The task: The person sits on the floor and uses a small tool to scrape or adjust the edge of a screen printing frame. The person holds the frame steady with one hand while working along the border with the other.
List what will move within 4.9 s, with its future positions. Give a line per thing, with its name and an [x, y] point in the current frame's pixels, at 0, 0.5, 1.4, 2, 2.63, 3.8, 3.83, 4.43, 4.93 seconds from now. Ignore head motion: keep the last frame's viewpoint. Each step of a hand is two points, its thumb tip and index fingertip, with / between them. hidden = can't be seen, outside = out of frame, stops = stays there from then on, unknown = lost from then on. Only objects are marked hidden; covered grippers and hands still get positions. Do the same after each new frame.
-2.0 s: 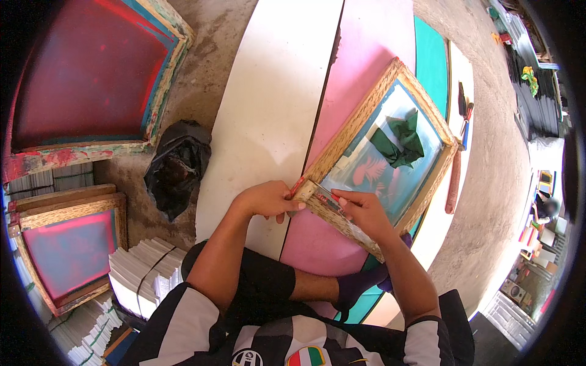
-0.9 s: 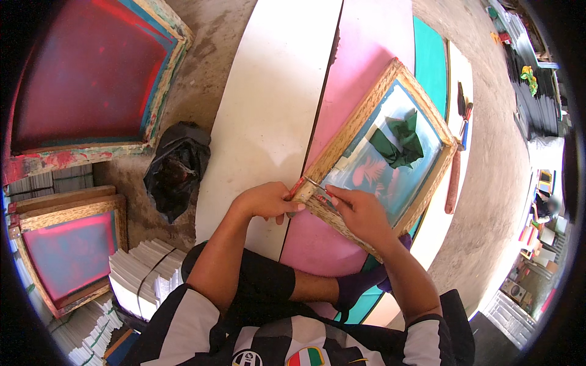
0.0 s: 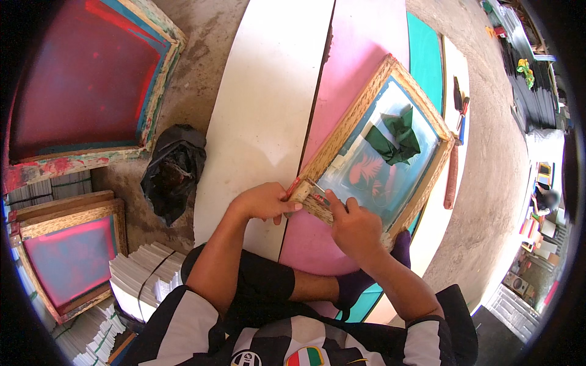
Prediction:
right hand: [339, 215]/[330, 194] [333, 213]/[329, 196] [333, 205]/[327, 191] [337, 202]/[332, 189] [340, 203]/[335, 187] [334, 190]/[328, 181] [335, 190]/[329, 181] [337, 204]/[333, 185] [334, 207]/[330, 186]

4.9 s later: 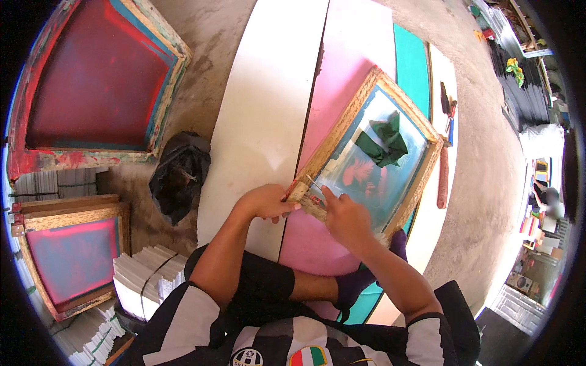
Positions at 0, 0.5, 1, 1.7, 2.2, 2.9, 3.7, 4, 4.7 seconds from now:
right hand: [330, 208]/[326, 188] [329, 199]/[326, 188] [335, 204]/[329, 191] [330, 205]/[325, 190] [329, 195]/[324, 190] [331, 210]/[327, 193] [326, 210]/[323, 193] [326, 207]/[323, 195] [329, 199]/[322, 194]

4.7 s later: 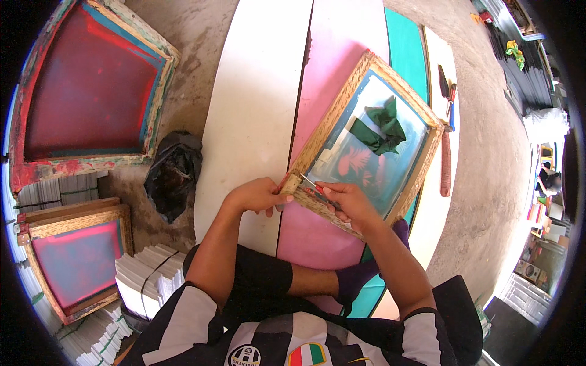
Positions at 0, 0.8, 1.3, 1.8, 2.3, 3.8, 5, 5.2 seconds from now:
right hand: [324, 190]/[318, 185] [327, 204]/[323, 188] [325, 211]/[320, 191] [324, 213]/[321, 192] [320, 212]/[317, 192] stops

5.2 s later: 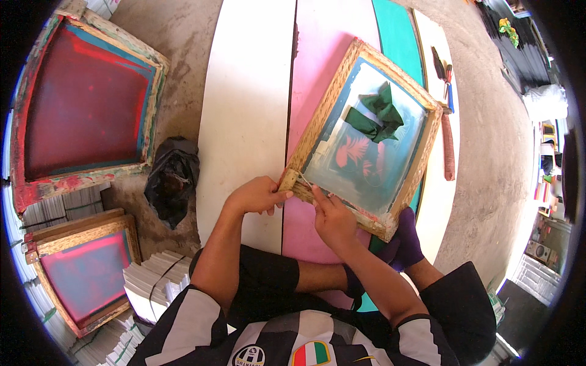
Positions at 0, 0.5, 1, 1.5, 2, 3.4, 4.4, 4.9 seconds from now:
small red-handled screwdriver: [312, 188] [313, 187] [315, 185] [321, 181] [319, 181] [319, 183] [344, 184] [338, 187]
left hand: [293, 195]/[276, 206] [292, 196]/[276, 206] [293, 195]/[278, 205] [295, 195]/[279, 206] [296, 195]/[279, 208] [296, 195]/[280, 206] [300, 174]/[288, 168] [298, 182]/[283, 172]
right hand: [319, 205]/[318, 189] [317, 199]/[316, 183] [319, 195]/[317, 179] [329, 196]/[325, 181] [329, 198]/[322, 180] [324, 190]/[321, 178] [342, 195]/[349, 188] [334, 196]/[343, 192]

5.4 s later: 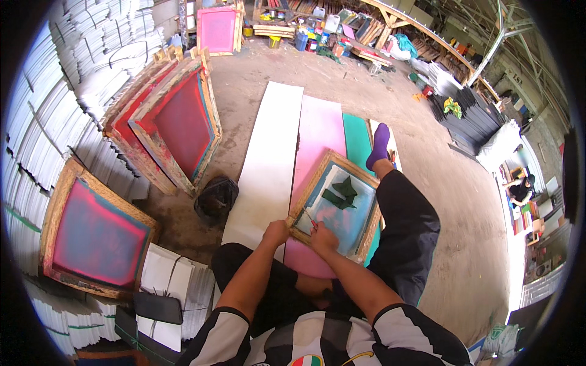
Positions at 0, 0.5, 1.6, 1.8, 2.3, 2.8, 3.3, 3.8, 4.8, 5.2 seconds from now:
wooden screen printing frame with light blue mesh: [336, 203] [328, 204] [335, 212] [335, 210] [332, 206] [335, 217] stops
small red-handled screwdriver: [313, 222] [326, 214] [334, 215] [331, 218] [323, 239] [325, 240] [316, 233] [310, 236] stops
left hand: [292, 232]/[285, 228] [284, 230]/[277, 225] [293, 197]/[281, 193] [292, 216]/[278, 205] [290, 227]/[281, 220] [294, 242]/[286, 233] [295, 241]/[288, 237] [288, 238]/[288, 240] stops
right hand: [312, 230]/[318, 229] [323, 219]/[327, 215] [335, 218]/[334, 216] [333, 222]/[332, 219] [323, 242]/[326, 239] [325, 244]/[328, 243] [320, 239]/[316, 230] [316, 242]/[311, 236] stops

